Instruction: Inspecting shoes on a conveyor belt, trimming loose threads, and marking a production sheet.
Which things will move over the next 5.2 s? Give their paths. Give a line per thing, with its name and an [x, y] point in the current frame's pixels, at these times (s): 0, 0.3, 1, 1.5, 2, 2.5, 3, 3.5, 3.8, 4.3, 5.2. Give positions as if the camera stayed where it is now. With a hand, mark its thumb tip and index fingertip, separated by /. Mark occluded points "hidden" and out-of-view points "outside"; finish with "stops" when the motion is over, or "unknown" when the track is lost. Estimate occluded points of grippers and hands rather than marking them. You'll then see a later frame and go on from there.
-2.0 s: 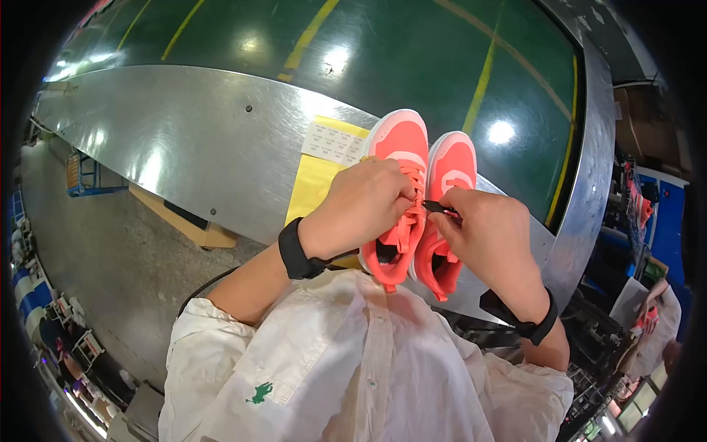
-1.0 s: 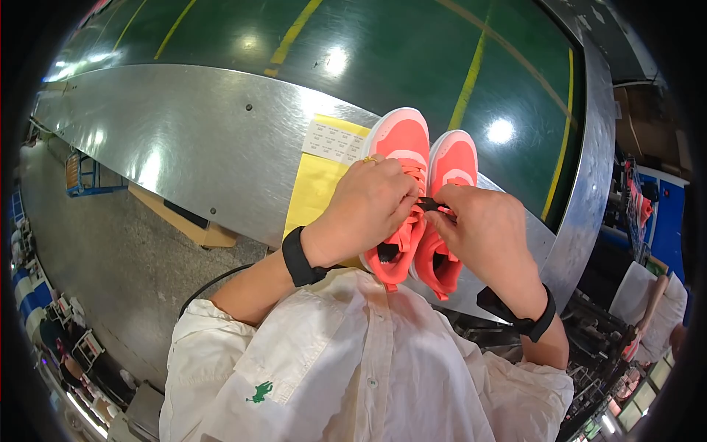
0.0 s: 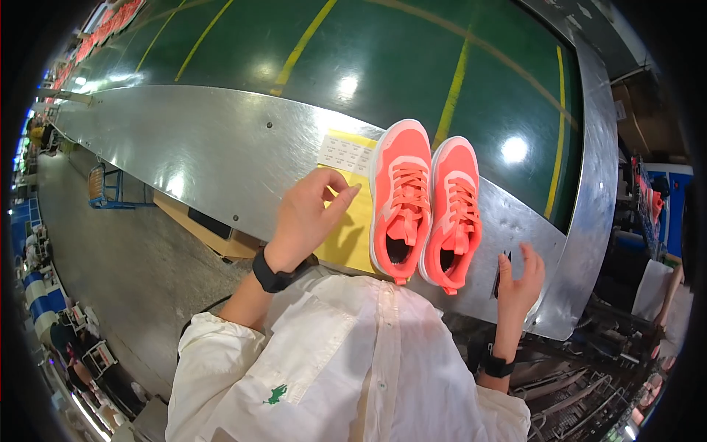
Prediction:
coral sneaker, left foot: [400, 199] [401, 195] [468, 198] [488, 191] [488, 191] [488, 191] [488, 191] [488, 191] [488, 191] [486, 207] [486, 189]
coral sneaker, right foot: [453, 213] [454, 202] [509, 214] [521, 229] stops
yellow sheet with white stickers: [345, 204] [345, 204] [359, 205] [365, 224] [361, 227] [347, 234] [352, 232] [355, 232] [355, 216] [363, 209] [363, 209]
left hand: [350, 189]/[341, 185] [382, 221]/[375, 200] [365, 170]/[363, 143] [344, 172]/[345, 165] [374, 191]/[384, 167] [376, 195]/[371, 189] [377, 188]/[370, 188] [379, 187]/[375, 188] [376, 158]/[371, 155] [462, 210]/[488, 185] [470, 212]/[473, 161]
right hand: [502, 257]/[519, 245] [403, 278]/[414, 249] [469, 253]/[482, 231] [392, 181]/[408, 144] [406, 187]/[408, 179] [417, 195]/[423, 171] [416, 199]/[420, 194] [413, 195]/[420, 192] [461, 183]/[464, 181] [494, 236]/[496, 236] [469, 214]/[472, 214]

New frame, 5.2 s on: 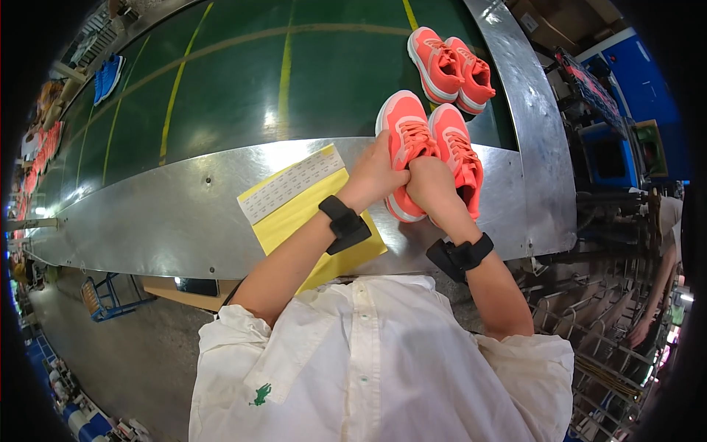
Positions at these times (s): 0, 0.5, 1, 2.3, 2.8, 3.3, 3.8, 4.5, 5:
coral sneaker, left foot: [405, 146] [402, 147] [401, 145] [382, 141] [380, 158] [420, 167] outside outside outside
coral sneaker, right foot: [457, 157] [457, 157] [457, 157] [437, 156] [433, 157] [393, 109] [332, 0] outside outside
coral sneaker, left foot: [435, 65] [435, 65] [435, 65] [435, 65] [435, 65] [435, 65] [435, 65] [382, 36] [354, 158]
coral sneaker, right foot: [470, 75] [470, 75] [470, 75] [470, 75] [470, 75] [470, 75] [470, 75] [422, 43] [406, 155]
left hand: [404, 173]/[386, 129] [393, 178]/[381, 135] [389, 174]/[380, 134] [352, 147]/[363, 152] [338, 208]/[338, 190] [311, 209]/[311, 185] [317, 217]/[318, 194] [312, 218]/[314, 187] [309, 207]/[315, 179]
right hand: [408, 176]/[411, 176] [403, 182]/[411, 179] [401, 174]/[408, 174] [460, 172]/[452, 165] [400, 233]/[406, 194] [414, 129]/[412, 124] outside [403, 101]/[415, 78] [379, 231]/[392, 209]

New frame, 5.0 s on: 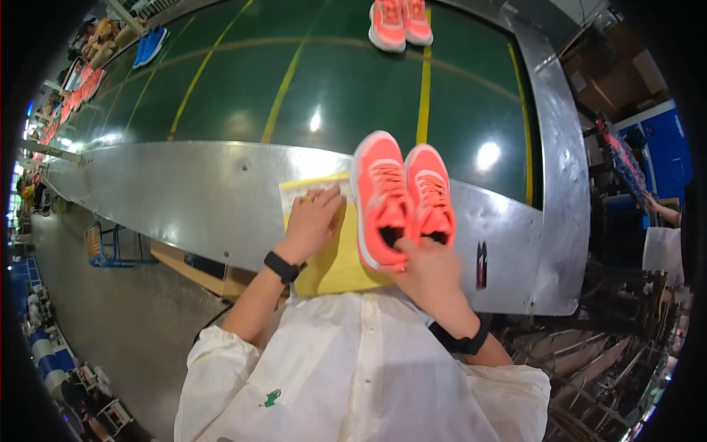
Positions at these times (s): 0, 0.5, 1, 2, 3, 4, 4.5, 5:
coral sneaker, left foot: [382, 199] [362, 210] [365, 210] [368, 203] stops
coral sneaker, right foot: [431, 204] [416, 223] stops
black thread snips: [482, 265] [482, 265] [482, 265] [453, 223] [447, 219] [441, 218] [462, 217] [449, 220]
left hand: [328, 226]/[340, 201] [360, 249]/[333, 191] [365, 248]/[353, 190] [415, 217]/[417, 213] [414, 219]/[418, 215] [418, 221]/[418, 215] [405, 170]/[406, 162] [316, 200]/[311, 196]
right hand: [388, 267]/[406, 250] [439, 266]/[456, 237] [463, 263]/[474, 233] [454, 224]/[453, 215] [445, 225]/[451, 223] [442, 227]/[453, 223] [455, 227]/[456, 220] [439, 233]/[441, 207]

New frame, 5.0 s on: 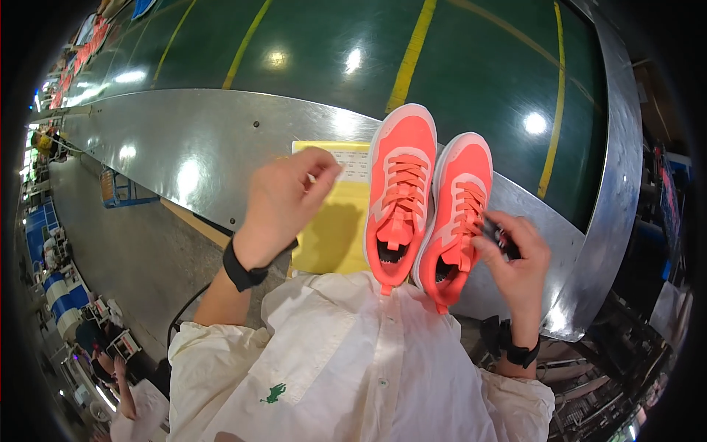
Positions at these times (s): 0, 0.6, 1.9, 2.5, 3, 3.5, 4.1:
coral sneaker, left foot: [400, 193] [403, 190] [397, 189] [396, 209] [416, 234] [420, 222] [433, 280]
coral sneaker, right foot: [456, 219] [456, 219] [456, 219] [456, 219] [485, 211] [498, 209] [506, 269]
black thread snips: [497, 236] [435, 246] [522, 248] [520, 267] [519, 280] stops
yellow sheet with white stickers: [338, 208] [338, 208] [338, 208] [338, 208] [338, 208] [338, 208] [356, 216]
left hand: [337, 174]/[331, 167] [386, 239]/[399, 216] [371, 246]/[373, 203] [374, 250]/[362, 197] [373, 167]/[382, 153] [384, 145]/[398, 140] [337, 160]/[339, 148]
right hand: [480, 243]/[491, 213] [434, 260]/[424, 222] [507, 244]/[515, 241] [476, 269]/[502, 240] [515, 226]/[499, 201] [526, 218]/[507, 199] [534, 269]/[541, 255]

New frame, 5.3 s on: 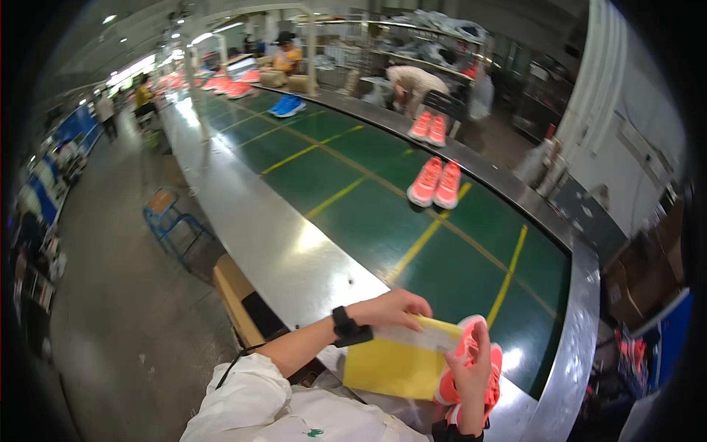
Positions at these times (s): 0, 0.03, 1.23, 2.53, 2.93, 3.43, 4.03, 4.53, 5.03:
left hand: [421, 331]/[428, 320] [421, 333]/[428, 321] [428, 342]/[425, 339] [462, 364]/[486, 333] [462, 359]/[472, 321] [445, 374]/[449, 334] [437, 373]/[444, 339] [439, 373]/[443, 342] [427, 386]/[439, 349]
right hand: [443, 358]/[460, 334] [443, 354]/[458, 332] [450, 352]/[455, 345] [454, 388]/[456, 387] [451, 375]/[451, 377] [444, 380]/[447, 382] [435, 381]/[441, 384] [436, 376]/[441, 377] [428, 417]/[452, 395]

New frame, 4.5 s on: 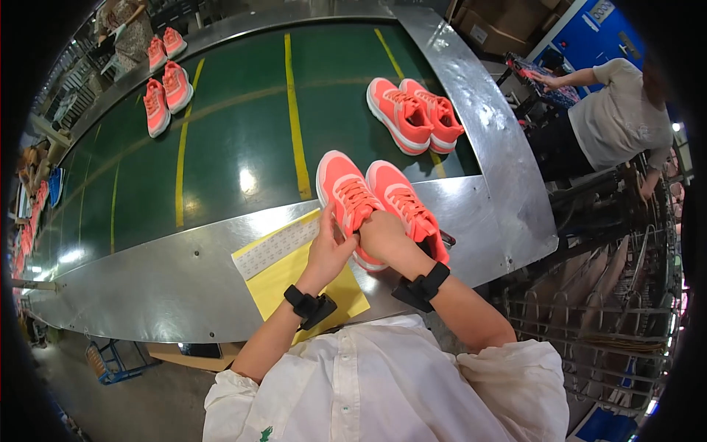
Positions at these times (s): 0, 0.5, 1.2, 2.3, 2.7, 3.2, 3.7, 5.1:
coral sneaker, left foot: [348, 203] [358, 225] [356, 28] [387, 36] hidden hidden hidden hidden
coral sneaker, right foot: [405, 210] [399, 211] [335, 62] [311, 63] [311, 63] hidden hidden hidden
coral sneaker, left foot: [399, 115] [399, 115] [399, 115] [380, 151] [333, 220] [335, 232] [343, 232] [324, 238]
coral sneaker, right foot: [432, 115] [432, 115] [432, 115] [423, 150] [385, 228] [385, 228] [385, 228] [397, 219]
black thread snips: [446, 238] [446, 238] [446, 238] [446, 238] [446, 238] [447, 218] [440, 229] hidden
left hand: [355, 237]/[331, 205] [357, 259]/[333, 216] [306, 285]/[301, 262] [300, 266]/[289, 241] [343, 255]/[308, 219] [332, 262]/[309, 228] [344, 270]/[316, 234] [305, 258]/[309, 234]
right hand: [358, 239]/[364, 234] [388, 287]/[387, 249] [370, 23]/[353, 34] [398, 194]/[412, 178] [430, 251]/[433, 232] [453, 222]/[445, 222] [422, 236]/[428, 213] [421, 241]/[411, 237]

